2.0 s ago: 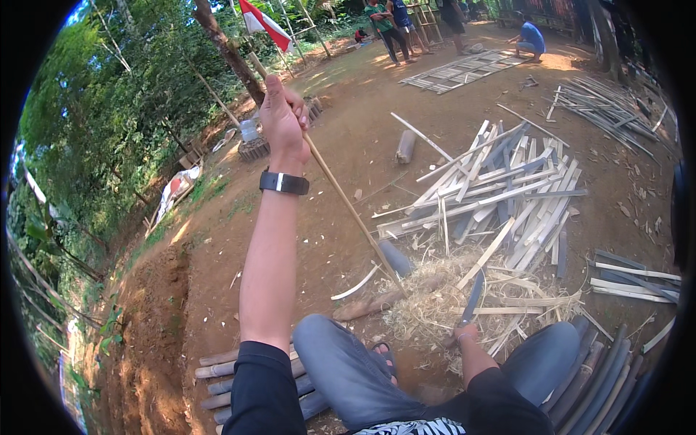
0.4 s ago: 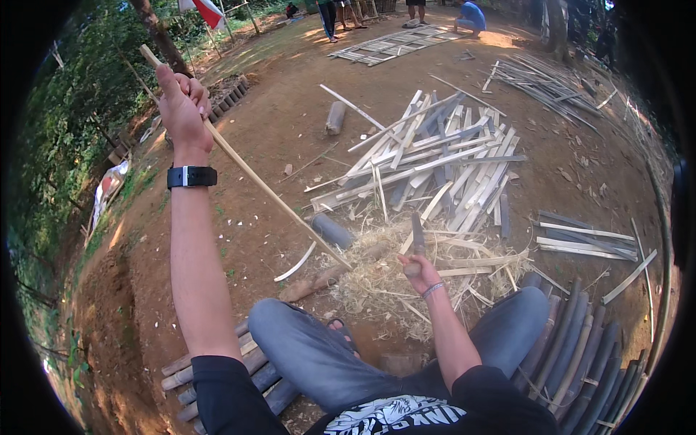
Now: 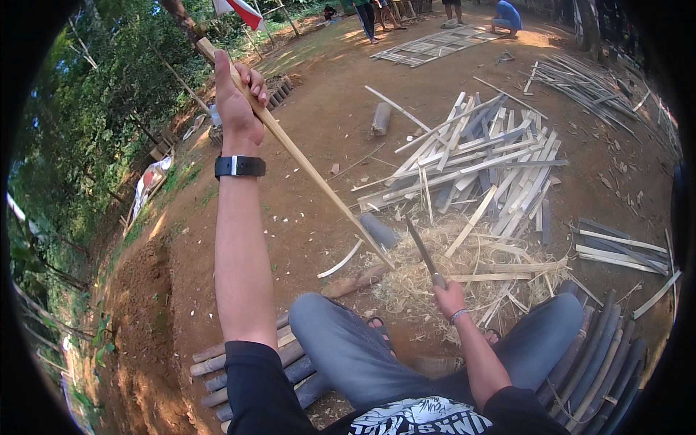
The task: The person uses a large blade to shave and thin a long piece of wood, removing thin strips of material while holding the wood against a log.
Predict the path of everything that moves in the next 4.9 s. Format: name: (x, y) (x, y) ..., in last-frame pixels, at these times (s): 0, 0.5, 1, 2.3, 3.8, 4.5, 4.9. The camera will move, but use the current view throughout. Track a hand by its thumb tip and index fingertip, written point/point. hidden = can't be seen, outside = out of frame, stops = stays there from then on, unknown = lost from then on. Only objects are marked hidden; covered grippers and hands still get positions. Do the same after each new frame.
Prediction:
long bamboo slat: (300, 160) (307, 163) (320, 159) (315, 173) (389, 183) (387, 187) (407, 183)
machete: (423, 252) (428, 242) (405, 239) (415, 201) (419, 242) (455, 222) (465, 205)
left hand: (224, 54)/(241, 80) (205, 43)/(232, 69) (263, 85)/(276, 120) (231, 116)/(266, 137) (361, 155)/(382, 167) (316, 100)/(342, 125) (352, 90)/(370, 126)
right hand: (433, 288)/(438, 293) (426, 292)/(434, 297) (410, 289)/(414, 294) (422, 265)/(395, 295) (429, 285)/(415, 314) (464, 280)/(438, 306) (474, 270)/(445, 297)

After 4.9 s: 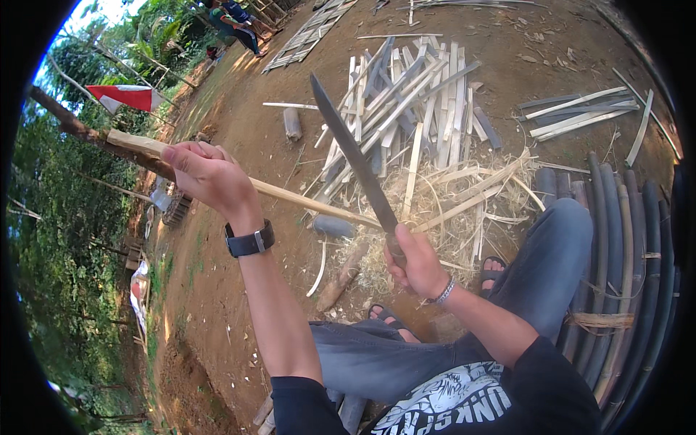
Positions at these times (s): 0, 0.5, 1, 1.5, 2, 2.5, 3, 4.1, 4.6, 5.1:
long bamboo slat: (263, 188) (288, 150) (288, 145) (276, 155) (271, 157) (291, 137) (299, 150) (311, 171) (315, 178) (307, 188)
machete: (359, 165) (391, 153) (379, 187) (371, 117) (413, 121) (385, 217) (383, 198) (386, 206) (398, 96) (452, 45)
left hand: (162, 151)/(203, 162) (192, 93)/(231, 112) (189, 83)/(233, 103) (180, 103)/(221, 120) (176, 106)/(213, 123) (201, 77)/(240, 96) (209, 70)/(248, 90) (222, 50)/(261, 71) (220, 48)/(252, 59) (208, 62)/(240, 68)
right hand: (404, 224)/(394, 264) (413, 220)/(403, 260) (407, 220)/(401, 258) (412, 181)/(399, 226) (436, 195)/(412, 243) (405, 236)/(410, 270) (412, 232)/(411, 267) (414, 229)/(421, 261) (437, 169)/(422, 216) (441, 164)/(423, 212)

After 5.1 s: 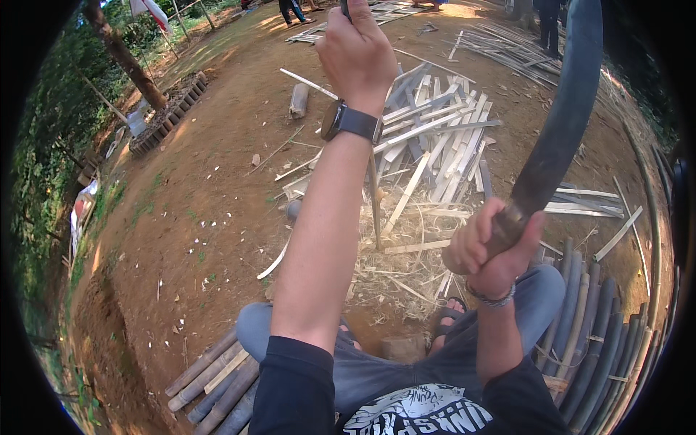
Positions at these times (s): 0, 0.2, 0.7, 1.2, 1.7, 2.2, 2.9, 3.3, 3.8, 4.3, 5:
long bamboo slat: (373, 174) (395, 175) (388, 182) (383, 173) (379, 143) (383, 141) (356, 142) (371, 130) (369, 113) (366, 110) (345, 111)
machete: (560, 125) (401, 226) (401, 232) (398, 228) (391, 220) (396, 220) (472, 148) (405, 166) (396, 201) (396, 229) (417, 157)
left hand: outside/(363, 17) outside/(388, 6) outside/(390, 16) outside/(378, 11) outside/(363, 19) outside/(367, 25) outside/(339, 18) outside/(349, 24) outside/(354, 25) outside/(355, 28) outside/(324, 26)
right hand: (505, 209)/(469, 242) (405, 258)/(410, 279) (400, 270)/(407, 275) (403, 278)/(409, 283) (393, 273)/(399, 281) (396, 268)/(407, 276) (410, 227)/(417, 242) (400, 251)/(410, 257) (397, 266)/(404, 273) (393, 271)/(401, 277) (399, 238)/(412, 250)

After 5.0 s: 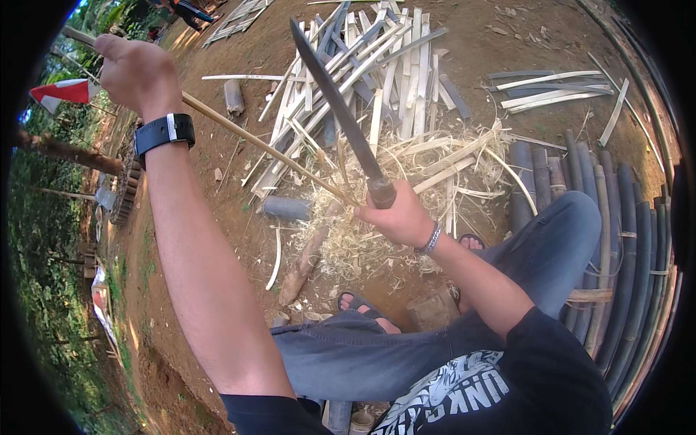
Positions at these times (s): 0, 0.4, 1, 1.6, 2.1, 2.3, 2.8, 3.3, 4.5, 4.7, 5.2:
long bamboo slat: (217, 119) (217, 121) (215, 131) (212, 146) (213, 169) (189, 211) (125, 263) (125, 251) (169, 232) (174, 235) (180, 248)
machete: (343, 114) (355, 187) (356, 193) (364, 206) (387, 224) (375, 218) (266, 222) (291, 233) (321, 228) (315, 235) (306, 233)
left hand: (96, 44)/(146, 49) (91, 51)/(145, 52) (85, 68)/(136, 65) (80, 90)/(115, 91) (66, 136)/(99, 138) (50, 212)/(79, 204) unknown
right hand: (362, 216)/(383, 223) (374, 247)/(387, 250) (372, 247)/(385, 249) (380, 252)/(389, 251) (393, 257)/(402, 259) (382, 255)/(392, 259) (318, 283)/(339, 292) (325, 279)/(347, 278) (335, 269)/(342, 271) (332, 271)/(339, 271) (321, 275)/(330, 275)

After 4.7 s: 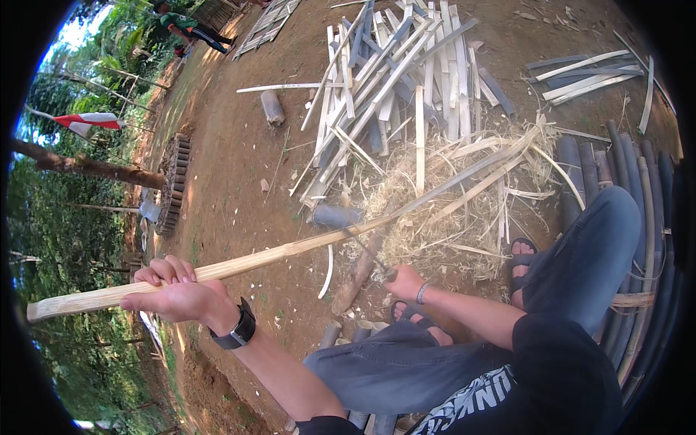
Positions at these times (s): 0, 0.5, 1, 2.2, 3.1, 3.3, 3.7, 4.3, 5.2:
long bamboo slat: (223, 270) (230, 279) (233, 272) (245, 251) (253, 247) (250, 245) (256, 237) (251, 234) (260, 230)
machete: (365, 249) (357, 248) (372, 250) (345, 254) (375, 240) (363, 247) (300, 254) (382, 239) (380, 239)
left hand: (121, 308)/(155, 282) (125, 325)/(156, 298) (123, 318)/(153, 294) (110, 287)/(146, 264) (114, 283)/(146, 265) (108, 275)/(141, 260) (107, 261)/(141, 247) (97, 253)/(130, 239) (98, 251)/(133, 235)
right hand: (384, 285)/(390, 284) (373, 289)/(382, 289) (386, 285)/(392, 284) (371, 288)/(375, 284) (381, 279)/(385, 279) (382, 280)/(386, 279) (353, 296)/(354, 292) (385, 275)/(389, 275) (378, 275)/(384, 278)

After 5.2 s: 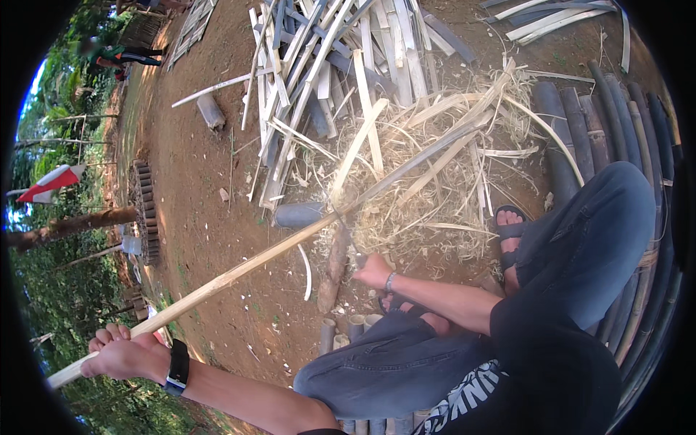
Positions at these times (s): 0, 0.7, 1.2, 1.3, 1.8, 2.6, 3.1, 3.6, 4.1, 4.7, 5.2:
long bamboo slat: (207, 290) (206, 284) (211, 285) (208, 277) (214, 283) (196, 332) (215, 390) (214, 406) (215, 391) (115, 355) (121, 267)
machete: (348, 235) (355, 220) (299, 262) (367, 228) (334, 221) (312, 249) (302, 259) (291, 280) (312, 262) (297, 247) (303, 219)
left hand: (87, 374)/(102, 348) (80, 365)/(99, 341) (86, 358)/(103, 337) (80, 354)/(97, 329) (92, 360)/(106, 338) (124, 399)/(138, 376) (167, 426)/(191, 420) outside/(200, 431) outside/(191, 428) (91, 375)/(113, 335) (47, 258)/(79, 233)
right hand: (354, 275)/(363, 275) (375, 264)/(380, 261) (353, 287)/(354, 279) (377, 260)/(381, 258) (368, 268)/(376, 265) (347, 284)/(357, 276) (353, 307)/(360, 302) (348, 331)/(356, 326) (358, 305)/(364, 299) (349, 303)/(356, 305) (355, 254)/(367, 263)

